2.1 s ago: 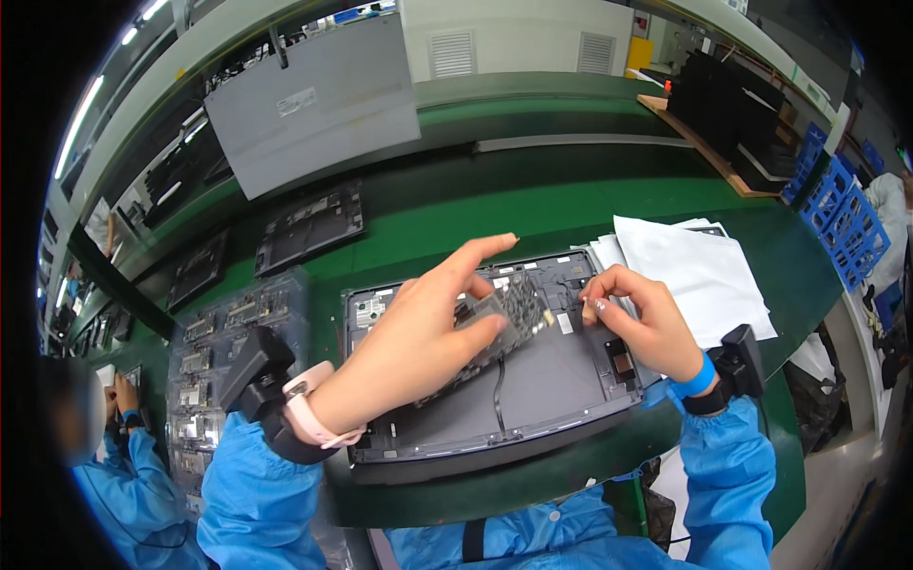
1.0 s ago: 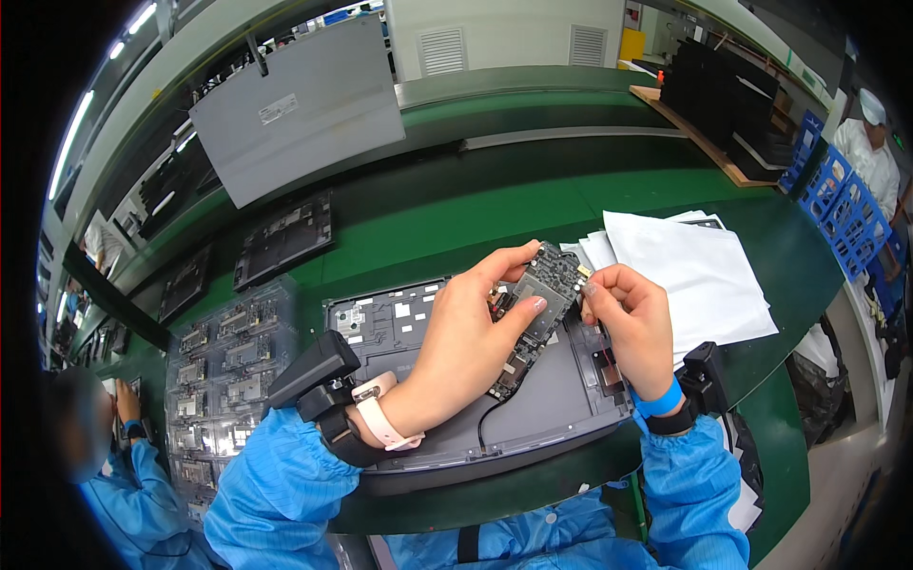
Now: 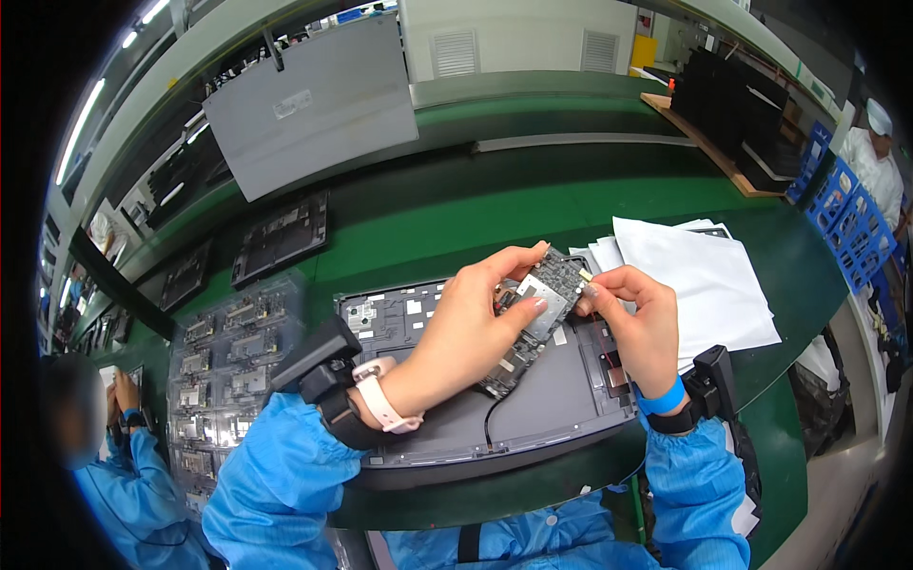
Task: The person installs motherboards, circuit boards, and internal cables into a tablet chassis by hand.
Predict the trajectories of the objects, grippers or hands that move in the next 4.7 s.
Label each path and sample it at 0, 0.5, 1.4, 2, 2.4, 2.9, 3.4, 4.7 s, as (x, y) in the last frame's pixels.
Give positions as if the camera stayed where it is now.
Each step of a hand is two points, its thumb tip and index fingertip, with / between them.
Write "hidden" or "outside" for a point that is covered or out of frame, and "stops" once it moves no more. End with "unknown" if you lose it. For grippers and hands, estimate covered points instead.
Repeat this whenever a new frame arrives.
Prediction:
gray tablet chassis: (485, 370) (485, 370) (423, 249) (434, 186) (280, 255) stops
tablet motherboard: (536, 313) (486, 300) (454, 182) (424, 183) (384, 190) stops
white protective sheet: (696, 282) (696, 282) (696, 282) (697, 299) (702, 498) (684, 497) stops
gray tablet chassis: hidden hidden hidden (672, 289) (672, 289) (672, 289) (671, 282) (630, 260)
left hand: (533, 302)/(541, 249) (470, 284)/(499, 239) (300, 235)/(324, 219) (372, 214)/(370, 211) (327, 187)/(322, 184) (289, 141)/(351, 112) unknown
right hand: (590, 291)/(586, 289) (596, 314)/(595, 291) (642, 293)/(619, 254) (688, 388)/(693, 377) (673, 509)/(678, 512) (781, 321)/(780, 314) (742, 282)/(745, 283) (756, 281)/(745, 279)

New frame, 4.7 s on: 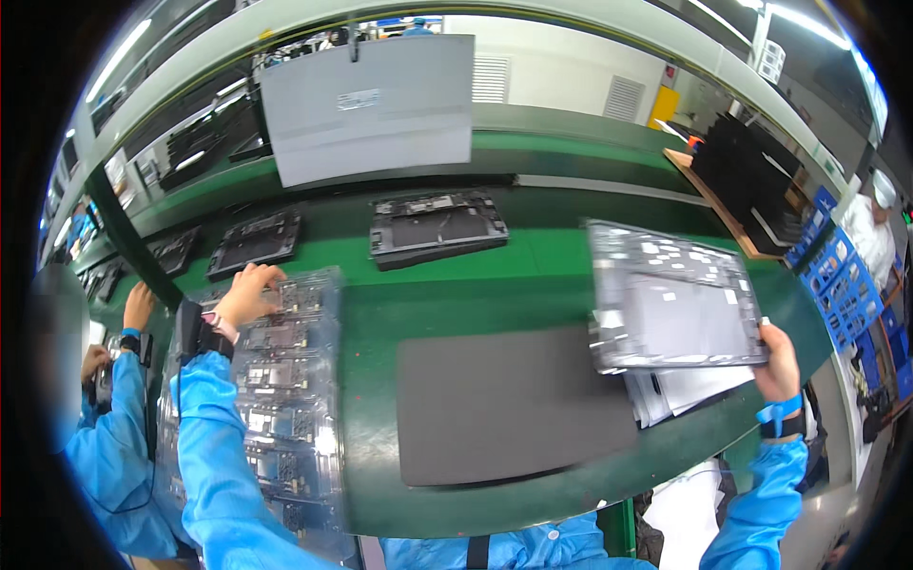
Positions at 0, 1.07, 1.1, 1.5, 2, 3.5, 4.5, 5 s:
gray tablet chassis: (673, 299) (524, 405) stops
tablet motherboard: (265, 301) (513, 343) (521, 352) (527, 359) (533, 353) (565, 342) (580, 355) (585, 379)
left hand: (273, 312)/(281, 282) (509, 339)/(500, 238) (519, 347)/(514, 236) (533, 365)/(559, 306) (534, 366)/(560, 323) (573, 383)/(588, 360) (589, 390)/(589, 384) (583, 388)/(590, 317)
right hand: (763, 324)/(754, 323) (615, 400)/(621, 392) (615, 399)/(622, 390) (604, 396)/(618, 384) (612, 398)/(620, 384) (612, 397)/(620, 392) (609, 395)/(615, 387) (628, 383)/(628, 379)

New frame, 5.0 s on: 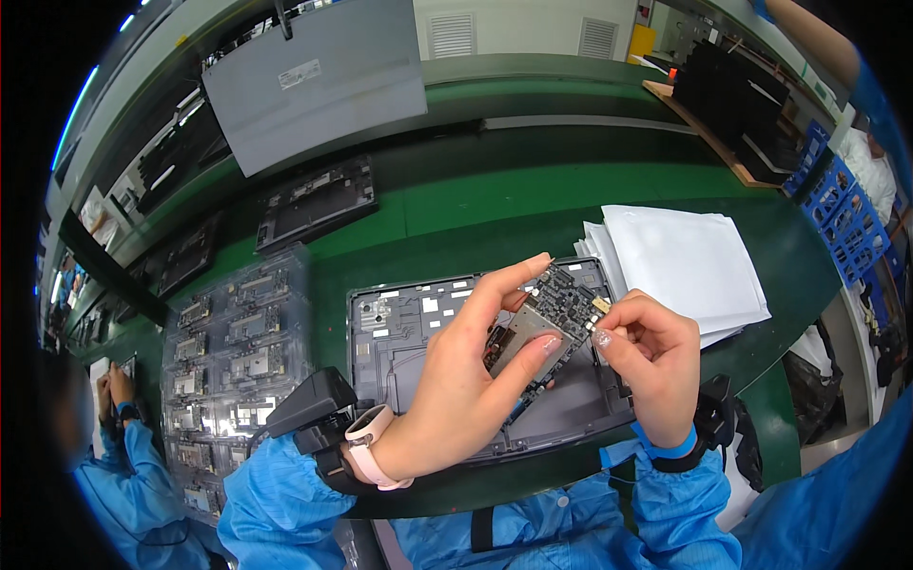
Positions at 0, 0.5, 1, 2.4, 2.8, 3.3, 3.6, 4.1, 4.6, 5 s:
tablet motherboard: (539, 335) (542, 330) (543, 334) (540, 310) (546, 309) (549, 306) (544, 317) (540, 310) (506, 299) (486, 296)
left hand: (539, 345)/(537, 259) (547, 351)/(541, 260) (554, 354)/(548, 272) (543, 315)/(547, 250) (547, 316)/(552, 250) (552, 317)/(557, 252) (546, 316)/(551, 256) (548, 312)/(550, 253) (486, 290)/(516, 259) (365, 421)/(361, 369)
right hand: (597, 336)/(597, 331) (596, 339)/(596, 334) (605, 334)/(609, 321) (592, 307)/(585, 307) (595, 303)/(585, 305) (595, 299)/(587, 303) (599, 297)/(594, 290) (593, 299)/(592, 293) (594, 392)/(596, 359) (624, 402)/(625, 362)

